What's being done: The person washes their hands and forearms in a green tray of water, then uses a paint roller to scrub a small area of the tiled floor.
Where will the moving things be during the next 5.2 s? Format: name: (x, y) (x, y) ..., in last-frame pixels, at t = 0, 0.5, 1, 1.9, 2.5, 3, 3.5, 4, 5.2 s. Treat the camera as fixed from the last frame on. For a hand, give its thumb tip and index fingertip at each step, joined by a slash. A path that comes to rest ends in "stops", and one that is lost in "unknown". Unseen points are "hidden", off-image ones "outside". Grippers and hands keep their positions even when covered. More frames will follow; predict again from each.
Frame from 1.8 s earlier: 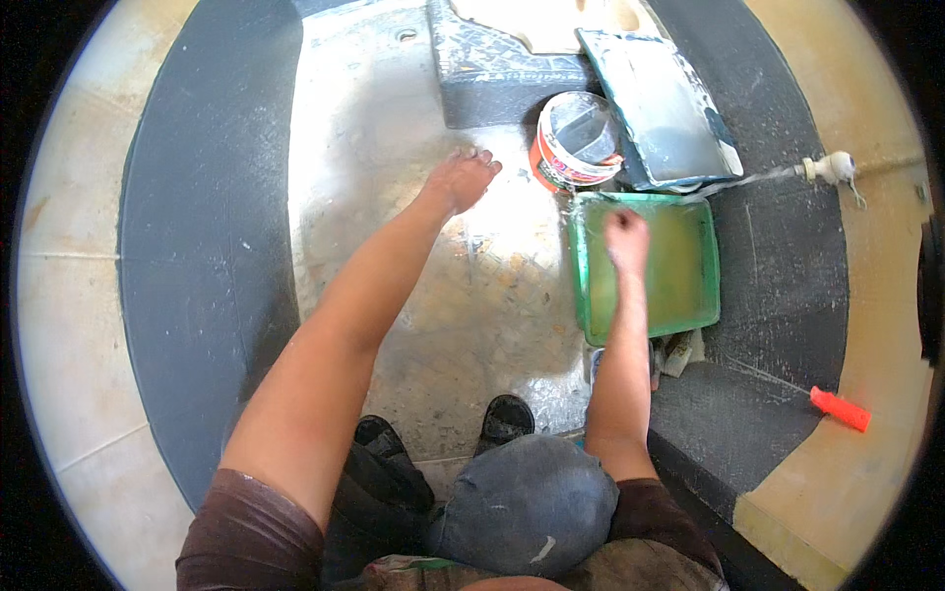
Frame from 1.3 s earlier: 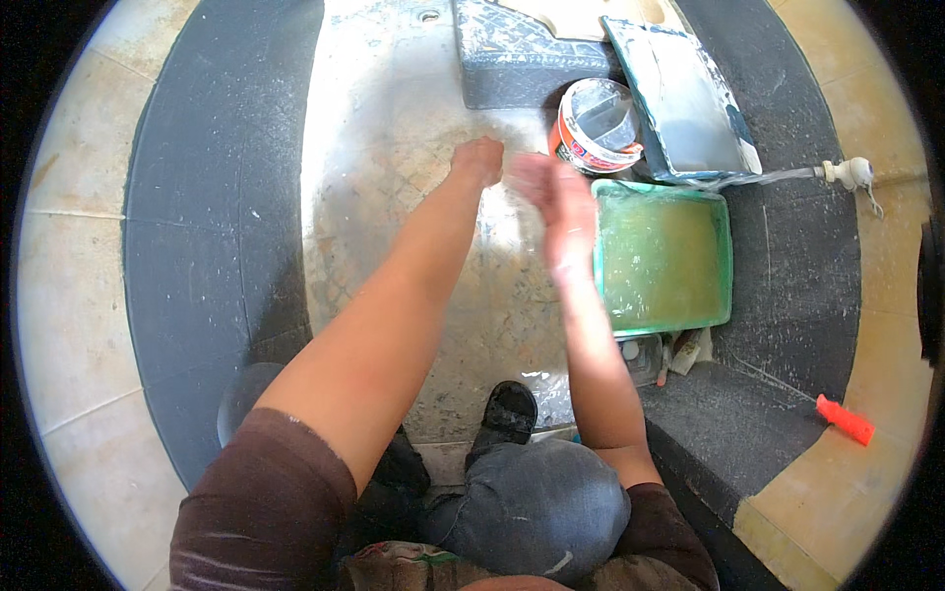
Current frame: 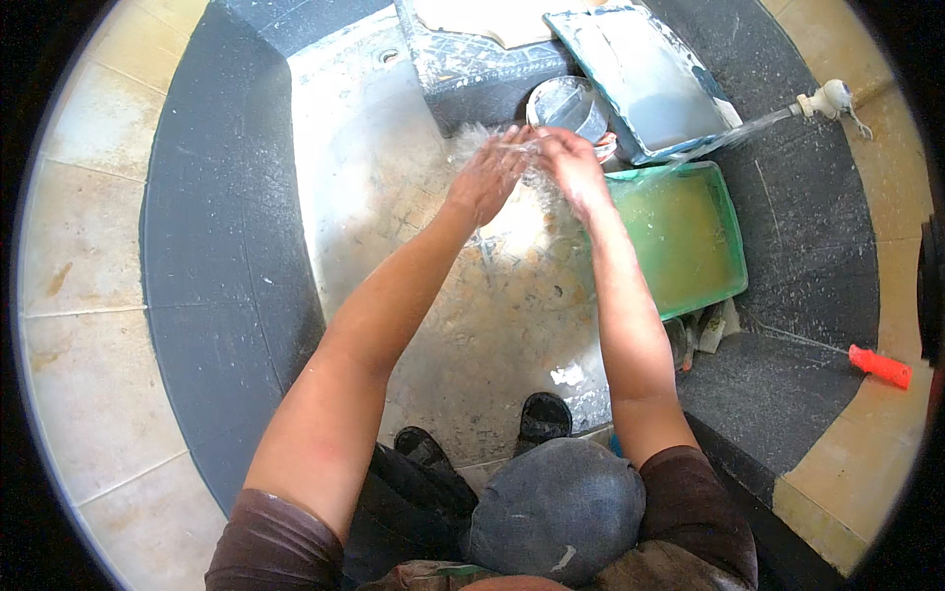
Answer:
left hand: (511, 176)/(532, 145) (471, 193)/(493, 166) (499, 204)/(508, 164) (486, 203)/(508, 166) (511, 190)/(523, 161) (492, 205)/(517, 168) (497, 211)/(494, 206) (574, 248)/(545, 210) (517, 152)/(507, 126)
right hand: (544, 139)/(535, 143) (595, 201)/(587, 201) (509, 148)/(487, 173) (595, 186)/(587, 191) (475, 181)/(471, 164) (492, 181)/(497, 183) (602, 176)/(599, 194) (606, 168)/(592, 168) unknown

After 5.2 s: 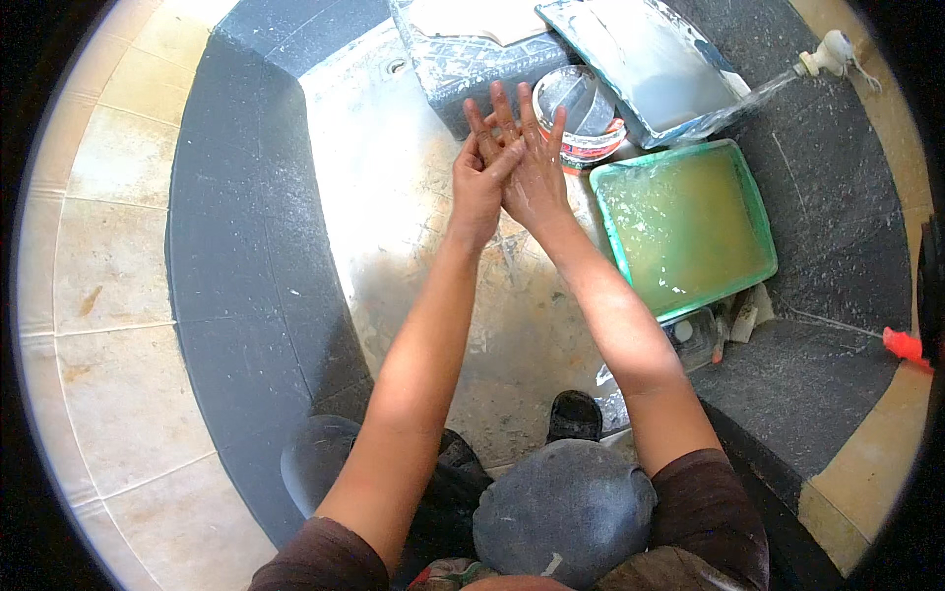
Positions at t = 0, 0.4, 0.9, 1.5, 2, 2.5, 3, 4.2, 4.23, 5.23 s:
left hand: (518, 146)/(508, 121) (485, 116)/(486, 126) (466, 118)/(520, 135) (491, 157)/(523, 164) (521, 155)/(519, 136) (456, 156)/(451, 151) (457, 108)/(451, 118) (332, 80)/(397, 30) (321, 82)/(385, 28) (435, 121)/(479, 117)

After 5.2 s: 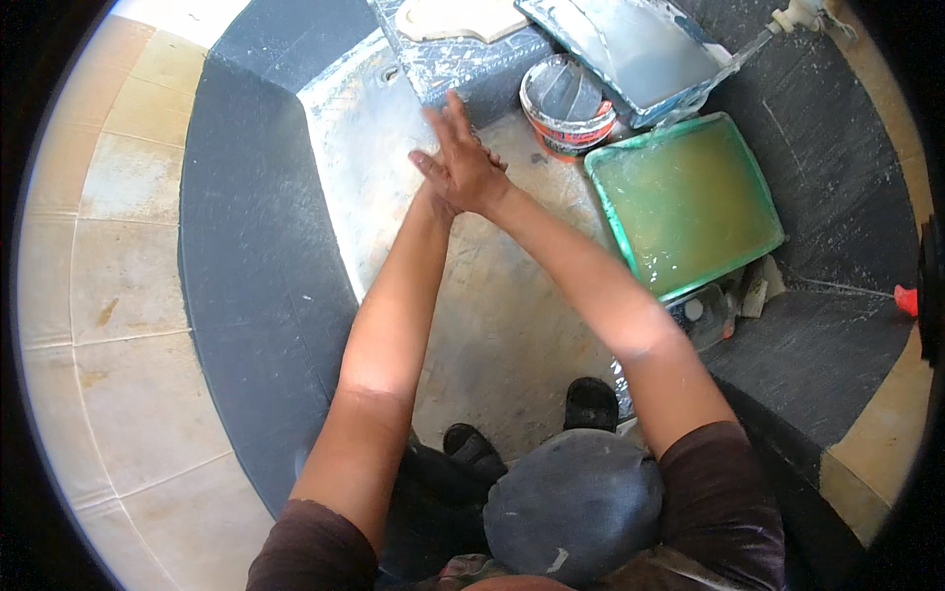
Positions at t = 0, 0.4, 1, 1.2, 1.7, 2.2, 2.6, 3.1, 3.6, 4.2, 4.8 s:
left hand: (421, 120)/(462, 111) (535, 163)/(530, 160) (688, 294)/(697, 288) (664, 227)/(661, 232) (676, 245)/(673, 223) (708, 284)/(673, 264) (690, 245)/(685, 258) (664, 166)/(672, 177) (527, 151)/(528, 175) (481, 173)/(464, 175) (424, 208)/(405, 202)
right hand: (417, 153)/(427, 114) (611, 134)/(619, 136) (642, 174)/(654, 168) (623, 172)/(633, 170) (606, 161)/(609, 166) (661, 163)/(638, 155) (678, 174)/(658, 161) (687, 155)/(652, 141) (589, 177)/(592, 163) (523, 125)/(501, 140) (679, 169)/(674, 169)

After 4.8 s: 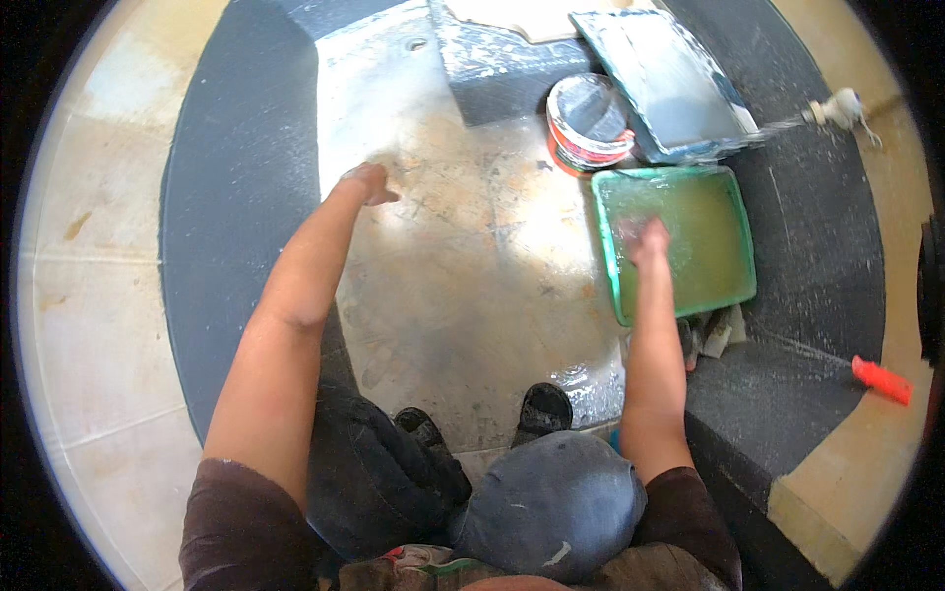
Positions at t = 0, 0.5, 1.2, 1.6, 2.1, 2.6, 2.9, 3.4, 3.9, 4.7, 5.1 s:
paint roller with orange handle: (858, 366) (858, 366) (858, 366) (858, 366) (858, 366) (858, 366) (858, 366) (858, 366) (858, 366) (898, 334) (637, 470)
white plastic tap handle: (843, 108) (843, 108) (843, 108) (843, 108) (843, 108) (843, 108) (813, 96) (798, 106) (808, 102) stops
left hand: (401, 197)/(381, 186) (456, 213)/(449, 194) (332, 167)/(343, 158) (347, 197)/(388, 126) (361, 178)/(383, 92) (317, 231)/(330, 157) (347, 241)/(341, 196) (274, 68)/(281, 58) (337, 118)/(345, 114) (403, 499)/(401, 488) (453, 522)/(456, 514)
right hand: (649, 210)/(643, 209) (644, 189)/(665, 189) (586, 198)/(582, 187) (495, 172)/(425, 154) (512, 182)/(421, 101) (709, 18)/outside (810, 95)/(818, 114) (816, 92)/(794, 97) (798, 317)/(810, 316) (903, 363)/(918, 364) (636, 543)/(666, 524)

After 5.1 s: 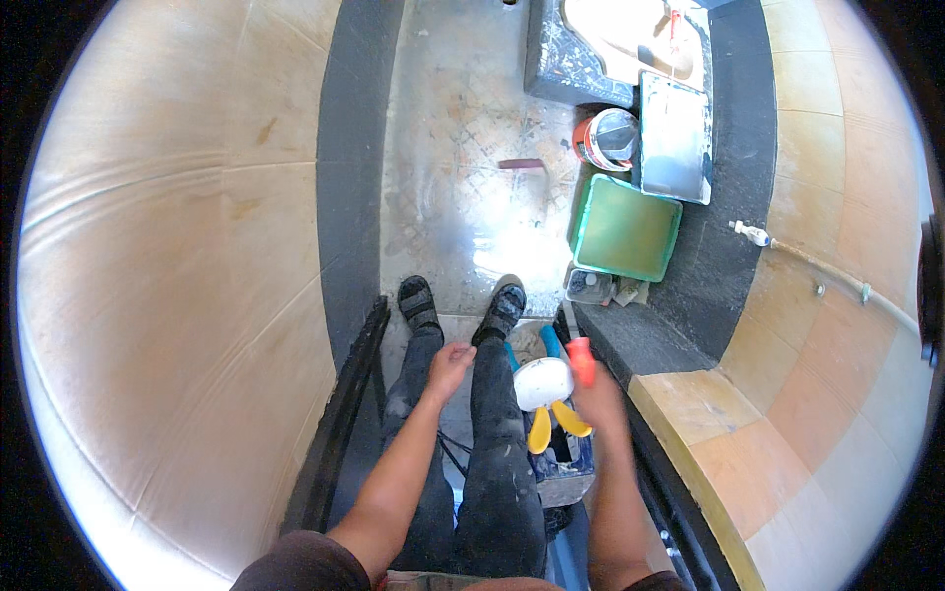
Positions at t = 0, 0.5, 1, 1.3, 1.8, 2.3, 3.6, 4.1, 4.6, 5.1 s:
paint roller with orange handle: (577, 343) (463, 317) (504, 104) (483, 232) (438, 342) (479, 134) (510, 253) (504, 266) (485, 338) (444, 378)
left hand: (471, 351)/(467, 348) (456, 375)/(461, 381) (472, 366)/(475, 373) (449, 356)/(452, 359) (401, 327)/(408, 325) (405, 321)/(409, 320) (424, 310)/(427, 309) (428, 310)/(431, 308) (423, 309)/(426, 307) (419, 308)/(422, 307)
right hand: (574, 369)/(583, 371) (457, 329)/(467, 340) (490, 119)/(491, 138) (484, 247)/(491, 254) (433, 348)/(439, 359) (478, 142)/(479, 170) (513, 263)/(511, 271) (488, 277)/(491, 288) (480, 352)/(484, 355) (435, 382)/(441, 392)

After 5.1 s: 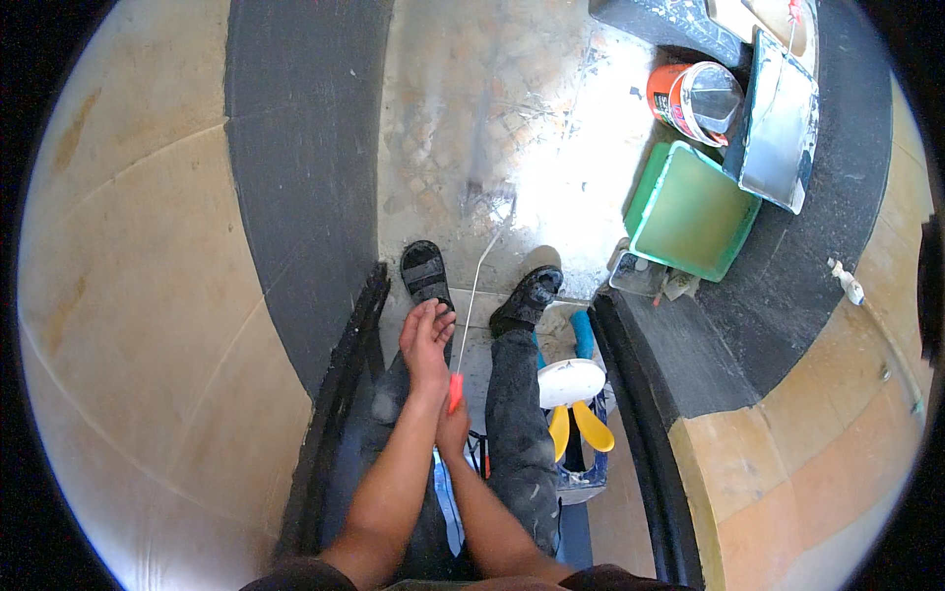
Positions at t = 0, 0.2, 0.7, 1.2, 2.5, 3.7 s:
paint roller with orange handle: (456, 377) (489, 228) (505, 234) (489, 177) (485, 19) (603, 39)
left hand: (428, 307)/(433, 302) (426, 306)/(431, 302) (424, 303)/(428, 300) (423, 303)/(426, 301) (368, 307)/(382, 308) (382, 303)/(393, 306)
right hand: (445, 387)/(451, 393) (471, 249)/(473, 255) (500, 248)/(498, 263) (486, 189)/(485, 215) (484, 31)/(471, 61) (590, 70)/(584, 101)

